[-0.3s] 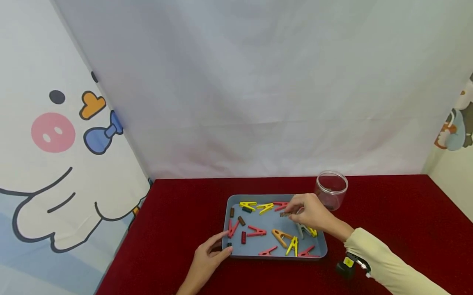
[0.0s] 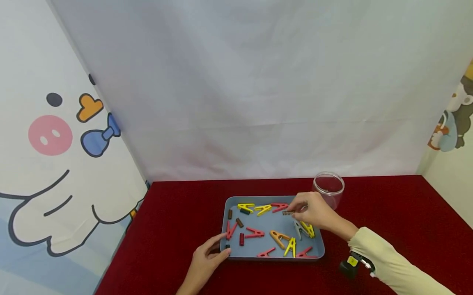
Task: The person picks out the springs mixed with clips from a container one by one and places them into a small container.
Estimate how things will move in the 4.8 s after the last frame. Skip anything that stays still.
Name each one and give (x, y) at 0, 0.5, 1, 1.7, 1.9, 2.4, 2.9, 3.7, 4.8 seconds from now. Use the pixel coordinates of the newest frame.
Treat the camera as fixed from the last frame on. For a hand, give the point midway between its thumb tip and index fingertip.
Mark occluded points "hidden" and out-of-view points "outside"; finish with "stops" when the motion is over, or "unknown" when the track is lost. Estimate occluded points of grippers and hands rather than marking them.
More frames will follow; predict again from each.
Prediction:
brown spring: (287, 213) (295, 209) (303, 206) (309, 199) (311, 196) (319, 192) (324, 188) (327, 185) (329, 188)
right hand: (283, 210) (291, 207) (299, 204) (304, 198) (307, 195) (313, 191) (320, 187) (322, 183) (322, 182)

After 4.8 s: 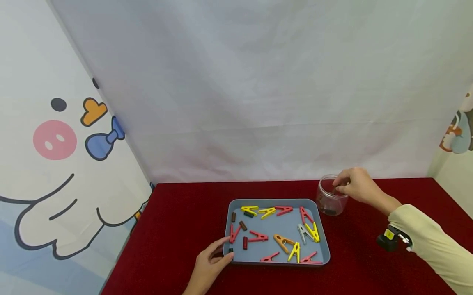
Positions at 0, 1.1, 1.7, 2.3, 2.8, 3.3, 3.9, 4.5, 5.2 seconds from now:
right hand: (327, 185) (308, 190) (293, 201) (279, 210) (269, 217) (257, 223) (250, 229) (243, 233) (239, 237)

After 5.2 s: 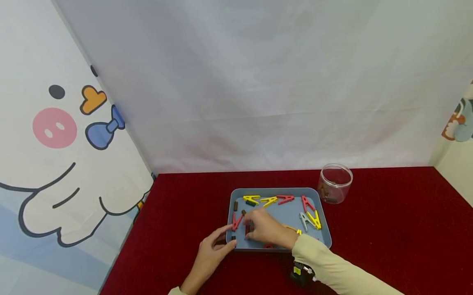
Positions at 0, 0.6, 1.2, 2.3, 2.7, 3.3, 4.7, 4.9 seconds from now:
red spring: (247, 229) (246, 230) (249, 227) (260, 223) (265, 221) (273, 218) (292, 208) (295, 207)
right hand: (241, 226) (240, 227) (244, 224) (255, 219) (259, 218) (266, 215) (284, 207) (287, 206)

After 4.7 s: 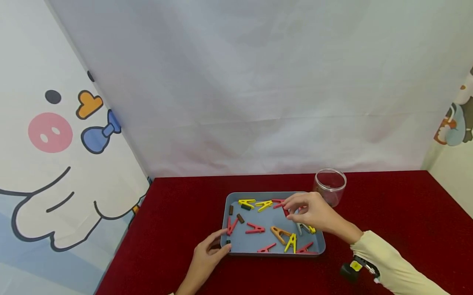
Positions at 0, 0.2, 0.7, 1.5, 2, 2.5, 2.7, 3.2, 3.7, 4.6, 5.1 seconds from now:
red spring: (286, 211) (289, 210) (295, 206) (305, 199) (313, 195) (318, 192) (321, 189) (325, 184) (329, 182) stops
right hand: (279, 210) (281, 209) (288, 206) (297, 199) (304, 195) (309, 191) (312, 188) (316, 184) (319, 182) stops

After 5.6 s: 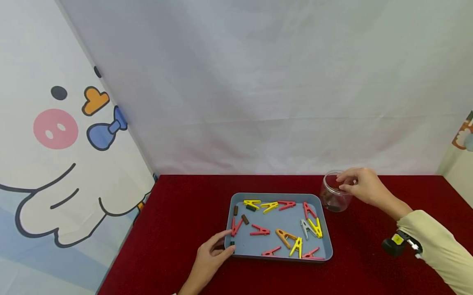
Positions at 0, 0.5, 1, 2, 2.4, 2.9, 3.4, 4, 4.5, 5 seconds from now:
right hand: (330, 183) (327, 181) (319, 184) (302, 194) (290, 199) (278, 204) (270, 212) (261, 217) (255, 220) (246, 228)

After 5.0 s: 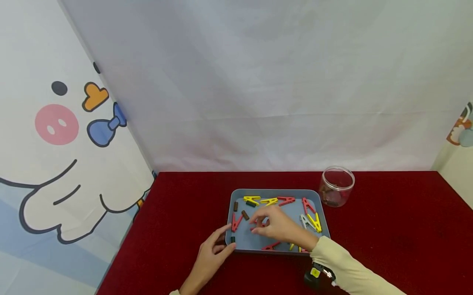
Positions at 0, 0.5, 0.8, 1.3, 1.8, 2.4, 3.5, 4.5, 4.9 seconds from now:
dark green spring: (233, 239) (233, 239) (233, 239) (233, 239) (233, 240) (233, 240) (247, 233) (261, 230) (266, 228)
right hand: (247, 223) (241, 229) (238, 232) (232, 235) (231, 236) (230, 236) (244, 228) (257, 224) (262, 223)

